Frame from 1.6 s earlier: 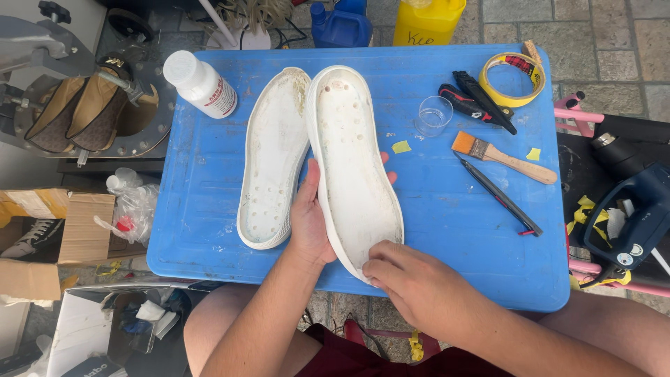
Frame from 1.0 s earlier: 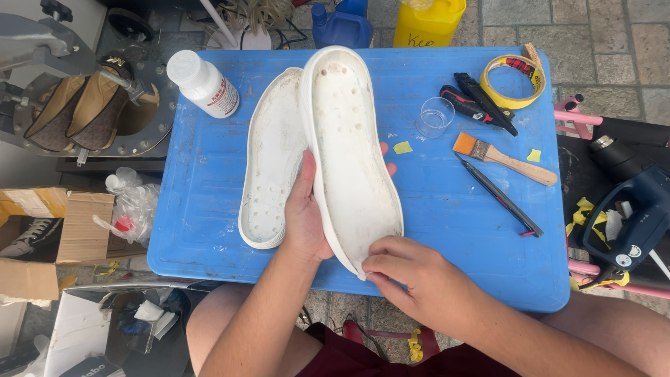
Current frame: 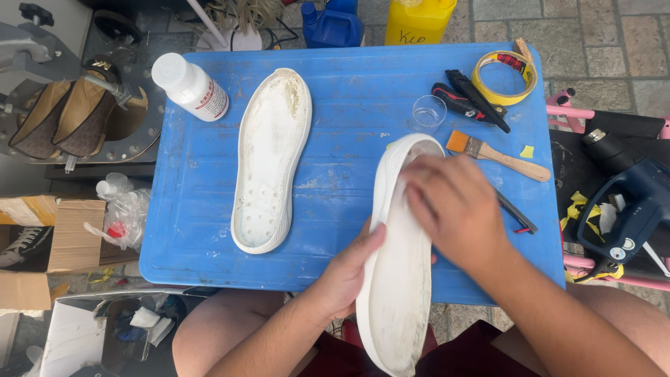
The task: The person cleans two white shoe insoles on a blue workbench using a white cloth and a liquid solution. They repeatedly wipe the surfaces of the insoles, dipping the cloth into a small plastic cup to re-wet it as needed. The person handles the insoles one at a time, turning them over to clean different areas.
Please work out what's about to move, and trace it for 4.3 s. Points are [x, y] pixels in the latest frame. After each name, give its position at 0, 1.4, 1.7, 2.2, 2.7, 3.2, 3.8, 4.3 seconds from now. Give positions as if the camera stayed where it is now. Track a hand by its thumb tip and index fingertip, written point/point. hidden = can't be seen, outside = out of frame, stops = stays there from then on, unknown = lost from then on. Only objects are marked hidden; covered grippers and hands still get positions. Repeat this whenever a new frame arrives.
white shoe sole: [402, 257] [224, 213] [236, 201] [255, 182] [240, 182] [251, 229] stops
small crumpled white cloth: [403, 181] [362, 192] [374, 207] [444, 243] [639, 170] [582, 161] hidden hidden
white wiping cloth: [146, 317] [146, 317] [146, 317] [146, 317] [146, 317] [146, 317] [146, 317] [147, 335]
left hand: [380, 226]/[412, 220] [201, 210]/[206, 175] [215, 187]/[208, 166] [233, 170]/[227, 154] [215, 171]/[204, 154] [193, 200]/[180, 175] [116, 308]/[116, 303] [167, 339]/[167, 327]
right hand: [408, 192]/[408, 175] [367, 197]/[360, 185] [377, 210]/[368, 197] [460, 250]/[454, 233] [651, 178]/[660, 168] [583, 184]/[596, 166] [406, 325]/[398, 314] [338, 309]/[331, 299]

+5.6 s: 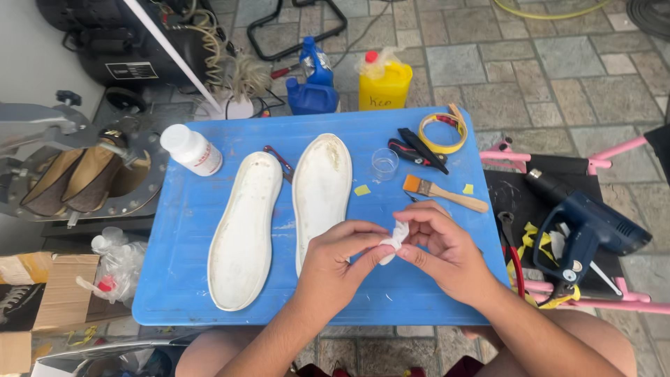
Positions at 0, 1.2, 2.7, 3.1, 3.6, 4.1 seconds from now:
white wiping cloth: [395, 240] [394, 250] [409, 274] [418, 252] [453, 266] [415, 241]
left hand: [388, 249]/[388, 235] [344, 211]/[351, 215] [416, 253]/[411, 243] [397, 232]/[388, 222] [425, 280]/[415, 230] [377, 244]/[395, 217]
right hand: [403, 252]/[398, 222] [424, 266]/[439, 237] [435, 255]/[423, 208] [422, 251]/[416, 213] [425, 265]/[428, 232] [436, 245]/[429, 233]

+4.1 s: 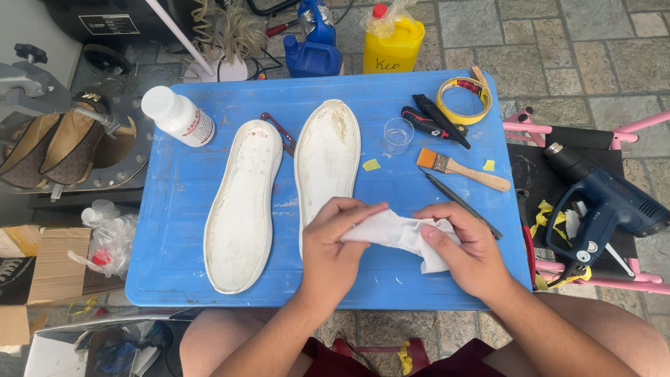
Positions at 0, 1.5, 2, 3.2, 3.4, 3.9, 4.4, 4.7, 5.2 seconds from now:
white wiping cloth: [403, 234] [429, 265] [431, 268] [394, 226] [391, 212] [399, 211] [395, 212] [392, 215] [411, 224]
left hand: [365, 236]/[383, 207] [402, 232]/[407, 233] [407, 240]/[409, 236] [342, 192]/[347, 186] [331, 189]/[335, 176] [335, 198]/[331, 197] [353, 202]/[347, 192] [345, 199]/[349, 180] [413, 246]/[419, 206]
right hand: [427, 232]/[420, 220] [425, 234]/[431, 228] [420, 234]/[424, 229] [427, 265]/[437, 252] [435, 249]/[436, 243] [465, 208]/[470, 214] [446, 219]/[444, 202] [430, 229]/[424, 202] [437, 224]/[416, 205]

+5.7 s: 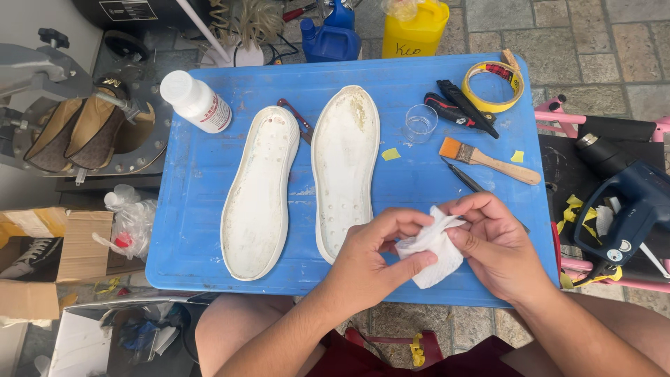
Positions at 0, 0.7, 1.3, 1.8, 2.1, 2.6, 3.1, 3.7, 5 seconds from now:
white shoe sole with stained toe: [344, 173] [344, 173] [344, 173] [344, 173] [345, 178] [343, 192] [334, 190] [325, 183] [295, 189]
white wiping cloth: [431, 248] [422, 236] [447, 98] [422, 121] [421, 123] [423, 121] [430, 121] [431, 115] [373, 192]
left hand: [432, 260]/[426, 215] [420, 243]/[406, 226] [297, 202]/[248, 159] [334, 197]/[310, 170] [333, 195]/[311, 167] [328, 193]/[321, 157] [318, 193]/[315, 155] [303, 189]/[335, 169] [252, 200]/[298, 142]
right hand: [455, 233]/[457, 214] [429, 251]/[428, 226] [447, 108]/[459, 95] [434, 121]/[426, 117] [430, 125]/[425, 108] [432, 124]/[425, 104] [440, 121]/[433, 106] [438, 119]/[434, 98] [366, 203]/[359, 190]

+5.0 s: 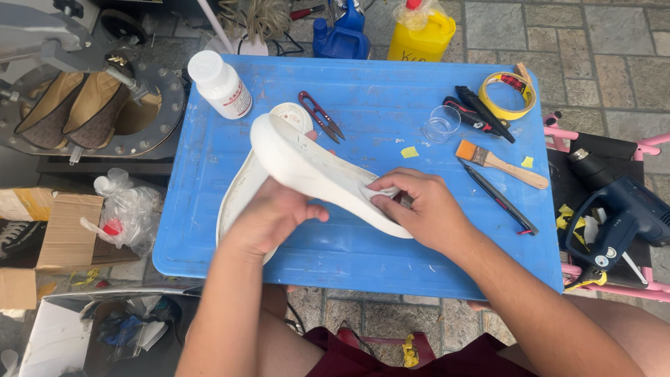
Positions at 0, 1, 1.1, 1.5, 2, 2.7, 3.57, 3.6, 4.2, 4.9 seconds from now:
white shoe sole with stained toe: [328, 178] [362, 203] [363, 202] [363, 202] [363, 203] [362, 200] [366, 175] [363, 173] [339, 165] [339, 162]
white wiping cloth: [383, 193] [389, 241] [390, 237] [377, 199] [376, 192] [373, 184] [389, 211] [388, 208] [396, 249] [394, 249]
left hand: [275, 188]/[317, 136] [359, 163]/[375, 180] [361, 164]/[376, 179] [360, 160]/[373, 172] [356, 162]/[372, 175] [357, 162]/[368, 166] [379, 206]/[376, 163] [380, 209]/[376, 162] [362, 203]/[362, 149] [356, 197]/[360, 146]
right hand: [376, 203]/[370, 189] [384, 251]/[387, 238] [382, 245]/[384, 233] [376, 207]/[377, 198] [375, 196]/[377, 187] [374, 190]/[376, 184] [387, 215]/[388, 205] [387, 212]/[388, 201] [392, 254]/[391, 246] [392, 253]/[393, 250]

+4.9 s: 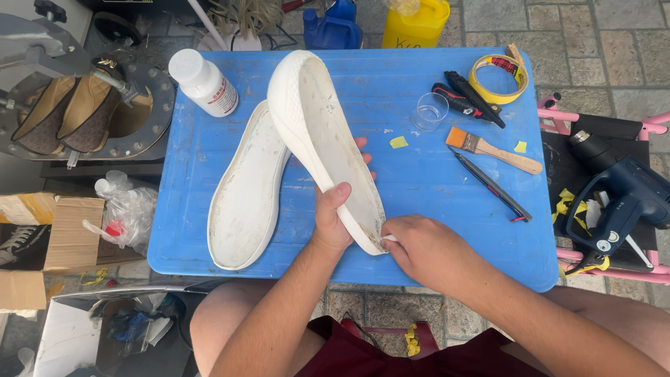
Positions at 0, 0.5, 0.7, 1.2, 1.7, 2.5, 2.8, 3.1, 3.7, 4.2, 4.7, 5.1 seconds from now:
white shoe sole with stained toe: [327, 153] [323, 155] [318, 158] [319, 159] [317, 156] [332, 150] [353, 157] [341, 144] [345, 138] [346, 138] [341, 135] [350, 134]
white wiping cloth: [388, 239] [443, 122] [436, 107] [424, 121] [428, 105] [395, 186] [389, 191] [403, 214] [409, 212] [405, 211] [418, 215] [404, 186]
left hand: [344, 188]/[349, 135] [346, 180]/[345, 138] [335, 184]/[343, 140] [336, 183]/[343, 140] [337, 181]/[341, 137] [364, 191]/[348, 132] [392, 216]/[367, 147] [387, 202]/[364, 145] [389, 200]/[376, 145] [389, 195]/[378, 145] [383, 187]/[377, 142] [387, 192]/[381, 145]
right hand: [386, 242]/[388, 240] [434, 131]/[436, 115] [439, 111]/[430, 103] [429, 116]/[423, 109] [438, 108]/[426, 92] [394, 194]/[390, 182] [391, 200]/[390, 189] [405, 219]/[402, 210] [408, 218]/[405, 210] [404, 218]/[401, 207] [411, 221]/[409, 212] [398, 190]/[401, 182]

